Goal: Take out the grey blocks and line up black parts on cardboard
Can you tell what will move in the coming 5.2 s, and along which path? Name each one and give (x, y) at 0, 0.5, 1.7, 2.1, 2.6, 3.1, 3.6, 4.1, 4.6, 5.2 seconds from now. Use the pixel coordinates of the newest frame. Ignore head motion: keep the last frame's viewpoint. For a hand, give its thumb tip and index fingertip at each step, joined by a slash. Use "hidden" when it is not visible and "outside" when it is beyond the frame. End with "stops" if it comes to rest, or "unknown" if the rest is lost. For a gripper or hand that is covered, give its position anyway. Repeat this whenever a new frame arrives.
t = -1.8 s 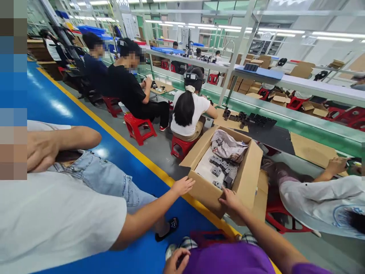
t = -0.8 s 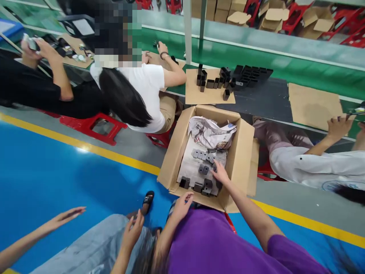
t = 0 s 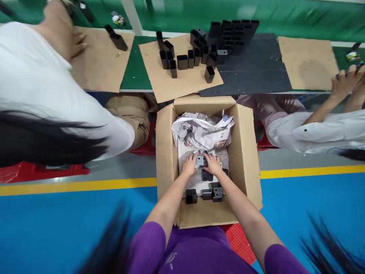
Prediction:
pair of grey blocks: (199, 161) (208, 181) (215, 200) (254, 212) outside outside outside outside (306, 267) (279, 258)
single grey block: (205, 161) (226, 191) (251, 254) outside outside outside outside outside outside outside
left hand: (196, 169)/(198, 154) (207, 190)/(213, 169) (208, 225)/(235, 187) (249, 228)/(278, 206) outside outside outside outside outside outside/(297, 257)
right hand: (205, 167)/(203, 153) (214, 197)/(221, 173) (215, 236)/(251, 218) (264, 252)/(299, 258) outside outside outside outside outside outside

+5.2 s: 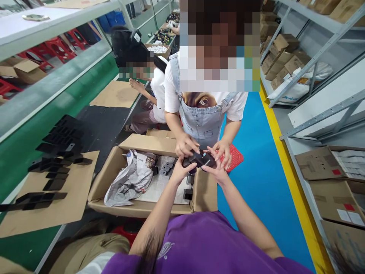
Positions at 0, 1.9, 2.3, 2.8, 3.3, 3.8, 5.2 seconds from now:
pair of grey blocks: (191, 161) (183, 174) (179, 177) (178, 176) (180, 178) (180, 182) (163, 177)
single grey block: (209, 160) hidden (196, 172) (193, 172) (197, 172) (198, 171) (206, 140)
left hand: (196, 162)/(191, 153) (190, 185)/(181, 160) (184, 183)/(186, 165) (183, 182)/(188, 166) (184, 188)/(192, 176) (185, 190)/(190, 177) (168, 179)/(171, 169)

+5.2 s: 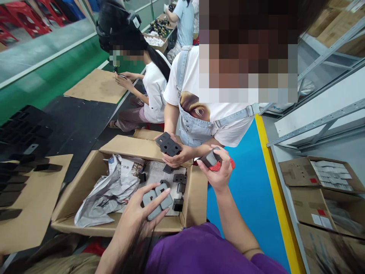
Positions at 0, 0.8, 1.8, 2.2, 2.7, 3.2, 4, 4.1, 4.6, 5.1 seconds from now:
pair of grey blocks: (157, 201) (155, 202) (155, 201) (156, 200) (158, 202) (154, 206) (143, 220) (140, 225) (142, 236) (128, 231)
left hand: (162, 203)/(167, 191) (160, 206)/(166, 192) (159, 204)/(164, 190) (160, 203)/(167, 188) (163, 204)/(170, 189) (160, 209)/(165, 193) (159, 233)/(123, 197) (158, 240)/(117, 202) (159, 263)/(115, 207) (147, 234)/(99, 206)
right hand: (197, 161)/(212, 152) (199, 161)/(215, 152) (212, 164)/(224, 148) (212, 165)/(221, 151) (206, 174)/(215, 157) (207, 177)/(210, 162) (161, 232)/(157, 201) (158, 235)/(154, 203) (162, 246)/(158, 211) (172, 171)/(170, 158)

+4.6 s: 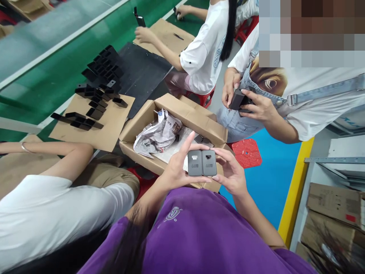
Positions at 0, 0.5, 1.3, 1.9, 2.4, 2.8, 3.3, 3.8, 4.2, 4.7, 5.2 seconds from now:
pair of grey blocks: (202, 162) (191, 155) (193, 151) (184, 141) (172, 150) (167, 152) (175, 156) (190, 164) (196, 159) (191, 150) (193, 166)
single grey block: hidden hidden hidden hidden hidden hidden hidden hidden hidden (220, 139) (210, 167)
left hand: (212, 184)/(195, 131) (199, 165)/(180, 126) (206, 168)/(180, 122) (192, 147)/(174, 120) (180, 155)/(163, 132) (175, 159)/(159, 134) (182, 165)/(171, 134) (193, 174)/(190, 146) (202, 166)/(203, 151) (203, 157)/(200, 140) (202, 178)/(199, 155)
right hand: (212, 176)/(213, 152) (233, 127)/(231, 115) (212, 156)/(205, 146) (226, 118)/(237, 96) (229, 117)/(239, 94) unknown

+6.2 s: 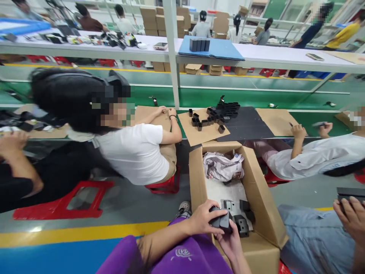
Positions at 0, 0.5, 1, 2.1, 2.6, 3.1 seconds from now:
pair of grey blocks: (216, 218) (206, 220) (198, 215) (181, 112) stops
single grey block: (226, 222) (206, 227) (198, 223) (181, 116) stops
left hand: (224, 238)/(226, 211) (205, 200)/(203, 188) (198, 190)/(198, 176) (179, 178)/(179, 168) (193, 130)/(192, 128) (193, 123)/(193, 121)
right hand: (226, 228)/(214, 210) (203, 226)/(207, 217) (197, 226)/(199, 211) (186, 112)/(185, 108) (193, 117)/(192, 113) (198, 118)/(198, 114)

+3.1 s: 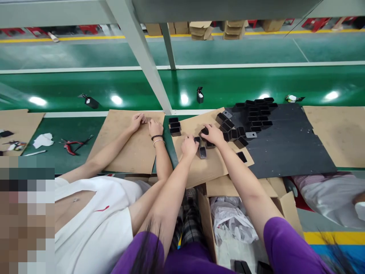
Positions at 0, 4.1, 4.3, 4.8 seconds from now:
bunch of four grey-black blocks: (201, 142) hidden hidden (185, 158)

